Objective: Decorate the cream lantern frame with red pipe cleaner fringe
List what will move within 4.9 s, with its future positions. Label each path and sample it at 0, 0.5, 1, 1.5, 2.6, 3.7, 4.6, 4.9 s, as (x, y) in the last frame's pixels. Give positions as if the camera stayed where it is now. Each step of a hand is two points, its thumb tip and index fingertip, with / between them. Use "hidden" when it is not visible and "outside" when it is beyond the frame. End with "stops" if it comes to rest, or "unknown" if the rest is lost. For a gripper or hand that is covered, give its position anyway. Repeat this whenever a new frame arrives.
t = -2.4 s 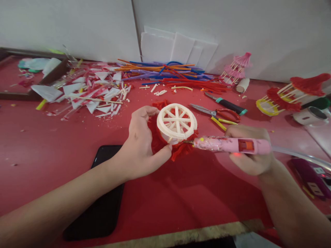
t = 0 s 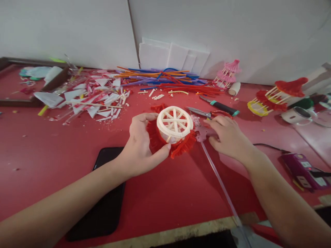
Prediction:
cream lantern frame with red fringe: (174, 127) (179, 127) (179, 127) (179, 127) (178, 127) (175, 126) (169, 125) (165, 134)
pink hot glue gun: (200, 131) (202, 137) stops
left hand: (167, 146)/(157, 119) (169, 153)/(162, 138) (171, 153)/(170, 151) (163, 147)/(167, 150) (161, 141)/(160, 147) (161, 144)/(162, 132) (152, 128)/(154, 108) (147, 121)/(157, 111)
right hand: (210, 135)/(202, 122) (191, 145)/(194, 134) (189, 144)/(192, 134) (188, 143)/(193, 135) (186, 140)/(194, 136) (187, 152)/(184, 150) (183, 151)/(186, 135) (183, 153)/(185, 143)

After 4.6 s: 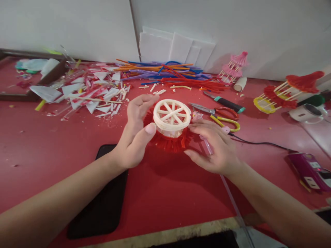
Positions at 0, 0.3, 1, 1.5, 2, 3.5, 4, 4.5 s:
cream lantern frame with red fringe: (172, 122) (167, 131) (166, 135) (168, 133) (168, 131) (159, 144) (162, 138) (162, 136)
left hand: (154, 125)/(156, 103) (148, 117)/(159, 107) (173, 159)/(165, 108) (176, 151)/(163, 107) (178, 155)/(171, 109) unknown
right hand: (186, 150)/(190, 133) (186, 152)/(188, 141) (191, 151)/(188, 149) (188, 152)/(186, 152) (185, 154)/(185, 153) (191, 143)/(193, 139) (189, 138)/(199, 134) (187, 139)/(201, 136)

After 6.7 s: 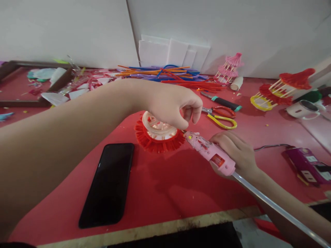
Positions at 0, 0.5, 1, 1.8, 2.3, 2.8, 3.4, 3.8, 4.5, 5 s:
cream lantern frame with red fringe: (160, 130) (160, 130) (161, 130) (158, 145) (172, 132) (159, 125) stops
pink hot glue gun: (210, 152) (212, 153) (214, 157) (210, 132) (202, 124) stops
left hand: (185, 124)/(192, 125) (184, 125)/(192, 123) (184, 124)/(193, 125) (175, 130)/(181, 135) (172, 134)/(183, 114) (158, 147)/(169, 109) (163, 145)/(167, 116) (162, 146)/(166, 112) (162, 148)/(161, 105) (161, 141)/(163, 109)
right hand: (212, 148)/(211, 149) (212, 149)/(213, 151) (212, 153)/(213, 153) (221, 138)/(215, 126) (185, 140)/(184, 135) (187, 136)/(185, 140) (194, 126)/(192, 134) (186, 136)/(186, 146) (186, 141)/(181, 147) (180, 144)/(176, 144)

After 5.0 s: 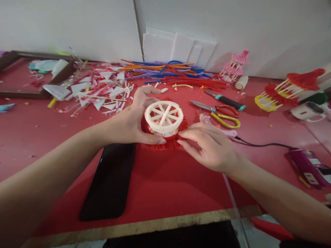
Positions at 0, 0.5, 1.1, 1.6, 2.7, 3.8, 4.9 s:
cream lantern frame with red fringe: (164, 123) (168, 120) (174, 116) stops
left hand: (163, 137)/(167, 105) (159, 133)/(159, 102) (181, 149)/(174, 142) (172, 139)/(174, 141) (173, 140)/(173, 140) (169, 132)/(156, 111) (168, 131)/(174, 128)
right hand: (183, 141)/(179, 141) (181, 143)/(181, 147) (189, 147)/(175, 146) (195, 126)/(191, 126) (189, 129)/(187, 130) (186, 126)/(187, 126) (188, 130)/(190, 133)

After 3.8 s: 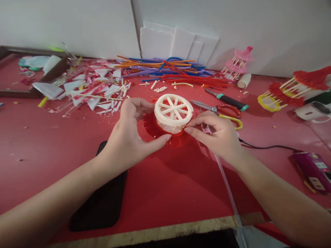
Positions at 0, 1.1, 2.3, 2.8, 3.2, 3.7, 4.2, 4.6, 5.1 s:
left hand: (167, 135)/(152, 112) (166, 134)/(172, 131) (166, 134)/(171, 131) (164, 133)/(170, 131) (163, 133)/(168, 132) (164, 134)/(169, 132) (164, 135)/(170, 132) (164, 135)/(169, 132) (163, 135)/(164, 134)
right hand: (185, 129)/(187, 129) (188, 133)/(190, 137) (185, 128)/(193, 125) (184, 127)/(193, 123) (186, 125)/(194, 121) (185, 126)/(193, 124) (191, 134)/(186, 133) stops

